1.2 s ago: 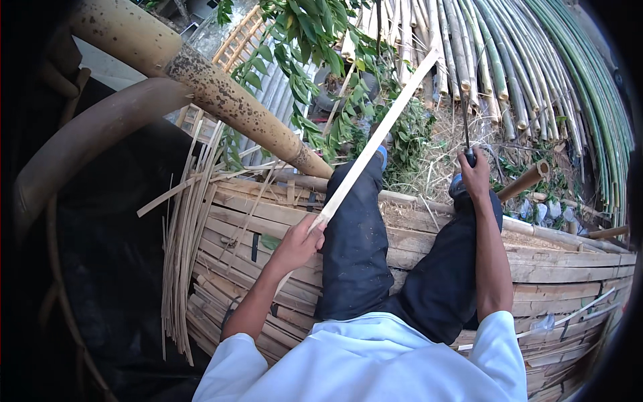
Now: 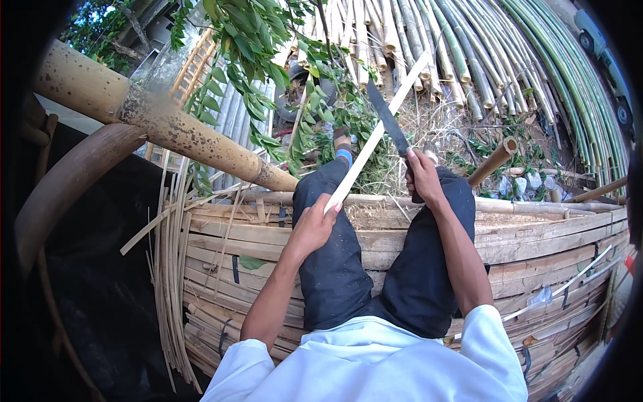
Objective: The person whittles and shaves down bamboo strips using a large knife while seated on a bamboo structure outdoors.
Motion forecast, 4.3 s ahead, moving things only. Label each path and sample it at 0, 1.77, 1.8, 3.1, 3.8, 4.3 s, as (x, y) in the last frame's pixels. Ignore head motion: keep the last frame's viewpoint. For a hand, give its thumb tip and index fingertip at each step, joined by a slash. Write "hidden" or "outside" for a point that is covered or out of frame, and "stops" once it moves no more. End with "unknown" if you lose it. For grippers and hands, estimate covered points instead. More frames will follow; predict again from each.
long pale bamboo strip: (370, 147) (395, 141) (397, 139) (375, 37) (395, 41) (311, 53)
large knife with black handle: (394, 131) (401, 130) (405, 125) (481, 134) (505, 275) (505, 285)
left hand: (339, 201)/(333, 204) (360, 189)/(350, 192) (361, 189)/(351, 192) (336, 98)/(324, 101) (416, 50)/(394, 49) (380, 99)/(358, 97)
right hand: (407, 148)/(402, 161) (411, 149)/(404, 161) (404, 154)/(398, 167) (441, 181)/(445, 165) (495, 296)/(506, 290) (455, 282)/(482, 278)

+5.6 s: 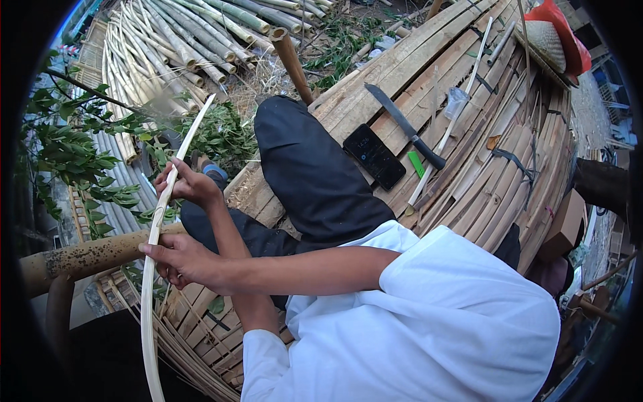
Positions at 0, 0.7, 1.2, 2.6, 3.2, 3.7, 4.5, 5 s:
long pale bamboo strip: (151, 251) (170, 223) (184, 181) (202, 163) (205, 166) (206, 165) (209, 167) (212, 166)
left hand: (175, 157)/(167, 171) (276, 293)/(265, 269) (212, 258)/(227, 264) (221, 231)/(230, 231) (224, 231)/(233, 231) (225, 231)/(234, 230) (228, 232)/(236, 231) (231, 228)/(240, 229)
right hand: (143, 234)/(152, 256) (163, 224)/(165, 228) (209, 228)/(210, 221) (372, 174)/(393, 143) (373, 174)/(392, 140) (375, 173)/(387, 136) stops

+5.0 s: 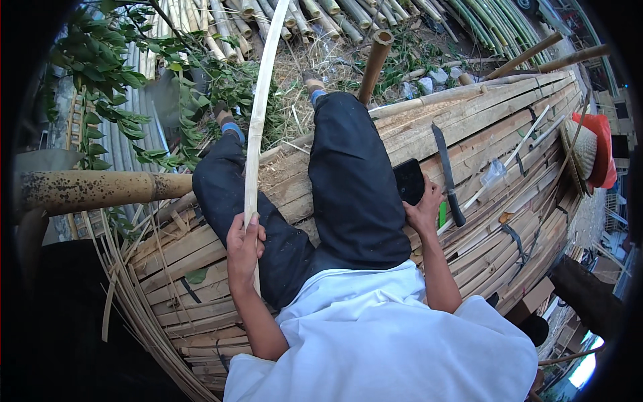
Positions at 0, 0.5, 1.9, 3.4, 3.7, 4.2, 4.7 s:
long pale bamboo strip: (255, 136) (260, 129) (250, 119) (234, 154) (236, 163) (234, 170) (226, 169)
large knife with black handle: (447, 174) (449, 160) (241, 141) (240, 173) (222, 116) (225, 125) (211, 119)
black smartphone: (408, 182) (352, 194) stops
left hand: (254, 211)/(261, 213) (247, 205)/(262, 208) (250, 193)/(266, 204) (244, 201)/(254, 213) (247, 202)/(256, 214) (245, 214)/(252, 225) (237, 218)/(245, 231)
right hand: (401, 201)/(426, 171) (448, 187)/(462, 173) (288, 148)/(308, 131) (274, 145)/(272, 137) (264, 122)/(262, 114) (262, 128)/(262, 121) (259, 139)/(257, 130)

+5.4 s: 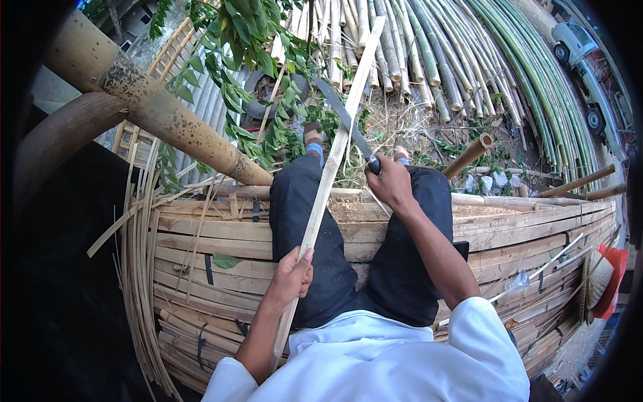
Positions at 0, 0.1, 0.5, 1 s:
long pale bamboo strip: (325, 189) (327, 184) (331, 167) (327, 168)
large knife with black handle: (350, 125) (352, 125) (351, 132) (311, 170)
left hand: (310, 247)/(308, 261) (309, 248)/(307, 263) (302, 234)/(299, 247) (311, 215)/(303, 231)
right hand: (370, 166)/(373, 159) (366, 171)/(370, 169) (362, 180)/(365, 177) (340, 214)/(342, 206)

